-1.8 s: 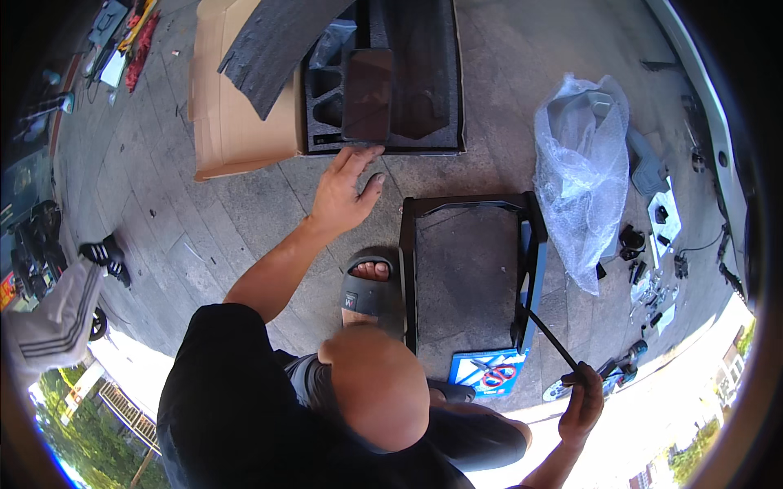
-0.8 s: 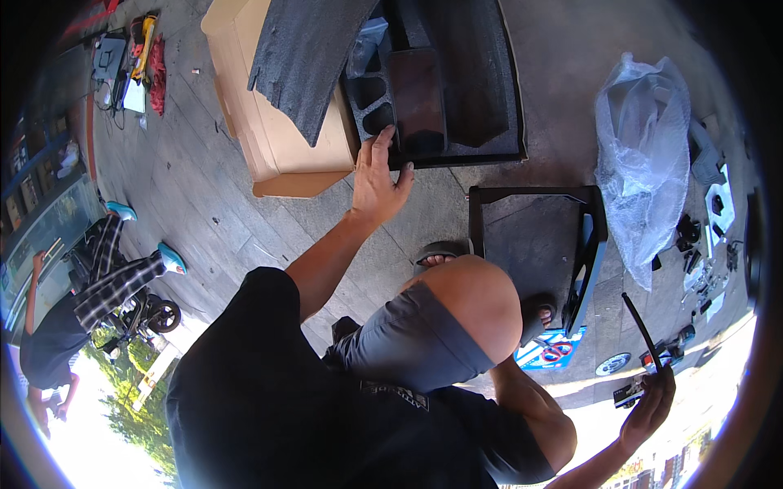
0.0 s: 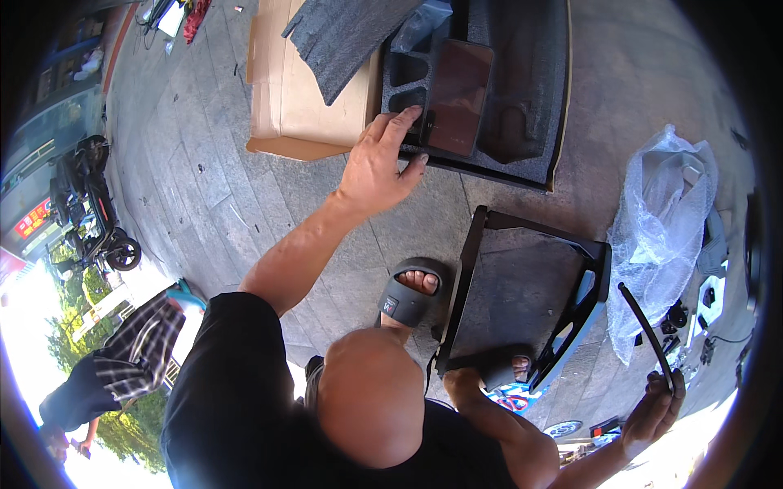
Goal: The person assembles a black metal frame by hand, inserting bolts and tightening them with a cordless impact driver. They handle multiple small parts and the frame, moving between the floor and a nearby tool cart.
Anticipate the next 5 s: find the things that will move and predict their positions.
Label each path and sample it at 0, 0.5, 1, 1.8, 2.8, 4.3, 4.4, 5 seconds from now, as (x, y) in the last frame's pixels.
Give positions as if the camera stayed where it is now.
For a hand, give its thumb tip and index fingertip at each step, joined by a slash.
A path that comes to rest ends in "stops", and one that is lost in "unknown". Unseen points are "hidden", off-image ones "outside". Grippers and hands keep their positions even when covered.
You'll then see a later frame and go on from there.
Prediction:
black metal swingarm frame: (538, 281) (538, 281) (538, 281) (548, 298) (539, 307) (539, 300) stops
long L-shaped hex key: (651, 334) (644, 321) (676, 303) (637, 287) (626, 348) (647, 345) stops
left hand: (417, 155)/(418, 107) (438, 186)/(452, 142) (583, 289)/(565, 276) (585, 293)/(583, 283) (582, 286)/(579, 277) (583, 369)/(579, 357) (560, 378)/(554, 365) (514, 458)/(505, 441)
right hand: (668, 395)/(676, 368) (653, 359)/(655, 344) (677, 331)/(679, 316) (644, 296)/(640, 283) (618, 360)/(618, 350) (503, 421)/(505, 415) (460, 442)/(461, 435) (479, 481)/(478, 475)

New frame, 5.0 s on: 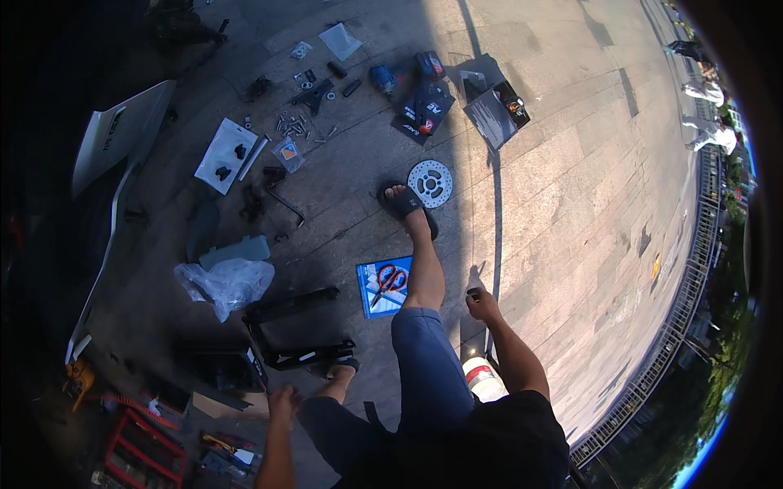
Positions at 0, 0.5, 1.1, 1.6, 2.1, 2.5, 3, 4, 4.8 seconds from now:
black metal swingarm frame: (288, 328) (288, 328) (288, 328) (288, 328) (288, 328) (288, 328) (282, 328) (295, 330) (309, 332)
black hex bit socket: hidden hidden (464, 123) (471, 115) (323, 232) (250, 295) (237, 284) (264, 292) (459, 130)
clear plastic case of socket bits: (475, 86) (475, 86) (459, 115) stops
left hand: (288, 389)/(290, 387) (371, 274)/(373, 273) (367, 273)/(368, 273) (371, 293)/(374, 292) (357, 348)/(359, 343) (280, 341)/(283, 336) (266, 309)/(263, 315) (272, 345)/(271, 347) (276, 313)/(266, 327)
right hand: (467, 294)/(469, 290) (479, 131)/(480, 133) (458, 125)/(461, 123) (471, 112)/(477, 110) (330, 226)/(323, 217) (248, 295)/(248, 288) (240, 286)/(238, 282) (266, 289)/(261, 285) (451, 133)/(458, 127)

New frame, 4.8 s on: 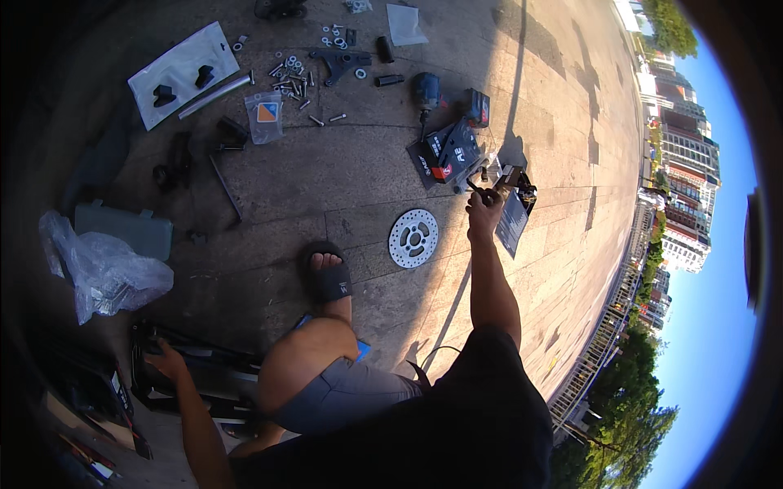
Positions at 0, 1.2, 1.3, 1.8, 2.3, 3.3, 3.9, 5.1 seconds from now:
black metal swingarm frame: (196, 373) hidden hidden hidden hidden (159, 374) (182, 368) (194, 372)
black hex bit socket: (482, 193) (470, 183) (469, 184) hidden hidden hidden hidden hidden
black hex bit socket: hidden hidden hidden (478, 183) (484, 196) (466, 184) (144, 296) (180, 300)
left hand: (157, 335)/(140, 348) (132, 316)/(117, 329) (132, 314)/(117, 327) (130, 305)/(115, 316) (132, 307)/(117, 317) (150, 337)/(137, 343) (162, 330)/(147, 336) (156, 335)/(145, 339)
right hand: (472, 191)/(482, 188) (466, 188)/(470, 182) (461, 189)/(465, 186) (474, 182)/(469, 182) (487, 201)/(481, 196) (473, 188)/(458, 177) (146, 296)/(143, 292) (198, 300)/(187, 287)

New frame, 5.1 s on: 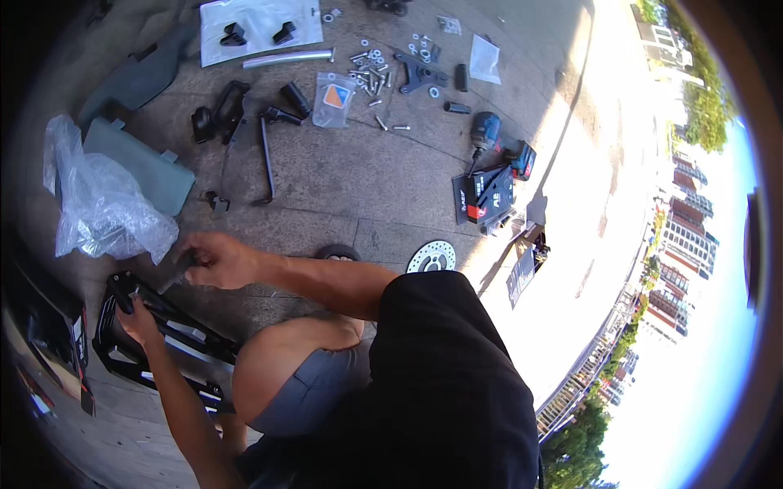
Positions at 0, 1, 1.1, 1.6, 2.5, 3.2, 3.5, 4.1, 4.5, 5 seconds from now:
black metal swingarm frame: (165, 342) (109, 300) (107, 301) (105, 296) (113, 296) (114, 294) (113, 292) (116, 300) (129, 314) (114, 307)
black hex bit socket: (181, 265) (506, 237) (501, 229) (506, 234) hidden hidden hidden hidden hidden hidden
black hex bit socket: hidden hidden hidden hidden hidden hidden hidden (498, 216) (503, 240) (516, 253)
left hand: (136, 291)/(122, 291) (114, 298)/(105, 295) (115, 299)/(106, 297) (118, 296)/(109, 293) (127, 296)/(117, 292) (128, 288)/(118, 283) (127, 282)/(117, 276) (122, 290)/(113, 283) stops
right hand: (203, 271)/(194, 252) (497, 233)/(504, 236) (494, 226)/(500, 229) (500, 230)/(502, 233) (489, 224)/(496, 215) (489, 224)/(492, 224) (496, 229)/(501, 231) (482, 222)/(488, 219) (501, 240)/(498, 236) (525, 267)/(520, 252)

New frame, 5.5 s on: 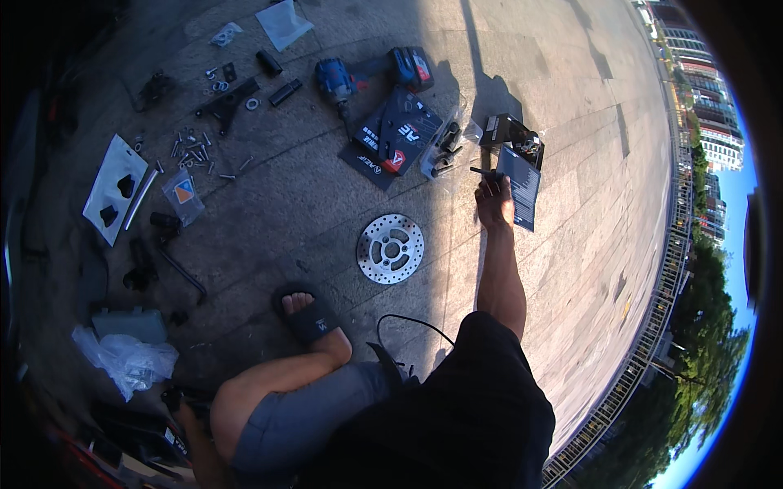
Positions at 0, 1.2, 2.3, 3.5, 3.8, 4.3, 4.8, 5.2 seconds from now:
black metal swingarm frame: (186, 410) (218, 412) (213, 417) stops
black hex bit socket: (488, 175) (169, 355) (164, 356) (162, 363) stops
left hand: (184, 398)/(179, 397) (193, 379)/(193, 386) (199, 386)/(199, 389) (194, 389)/(194, 391) (194, 389)/(193, 392) (195, 387)/(193, 391) (198, 389)/(202, 394) (199, 388)/(204, 395)
right hand: (497, 179)/(490, 172) (162, 359)/(165, 356) (162, 358)/(160, 352) (160, 367)/(161, 361) (159, 365)/(167, 357) (161, 367)/(164, 357) (160, 372)/(160, 362) (160, 371)/(172, 361)

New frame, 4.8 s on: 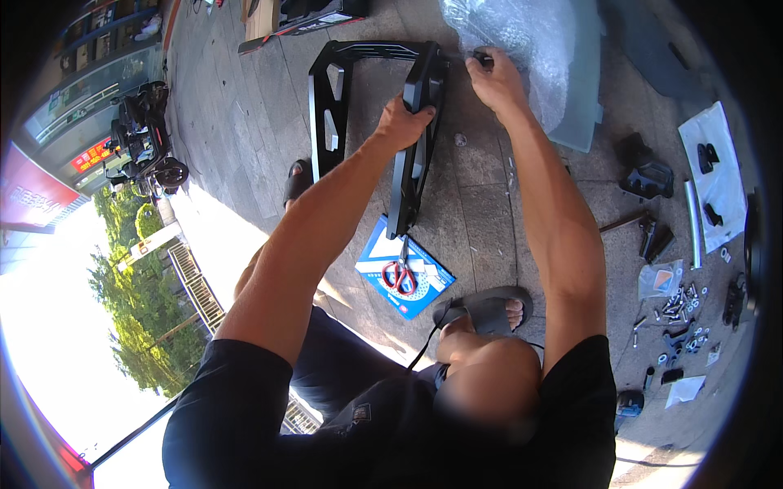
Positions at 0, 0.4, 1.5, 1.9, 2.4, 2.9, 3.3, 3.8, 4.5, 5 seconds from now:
black hex bit socket: (475, 60) (478, 57) (477, 71) (472, 77) (469, 75) (463, 74) (465, 73) (474, 97) (464, 96) (463, 96)
left hand: (433, 112)/(418, 104) (435, 117)/(415, 105) (418, 70)/(438, 49) (418, 74)/(440, 54) (418, 73)/(439, 55) (417, 73)/(440, 55) (418, 74)/(439, 56) (402, 76)/(432, 66) stops
right hand: (468, 56)/(479, 54) (468, 53)/(480, 77) (475, 76)/(484, 73) (469, 83)/(478, 77) (468, 72)/(473, 77) (465, 73)/(472, 73) (467, 73)/(471, 68) (472, 99)/(478, 95) (461, 97)/(472, 99) (465, 93)/(470, 106)

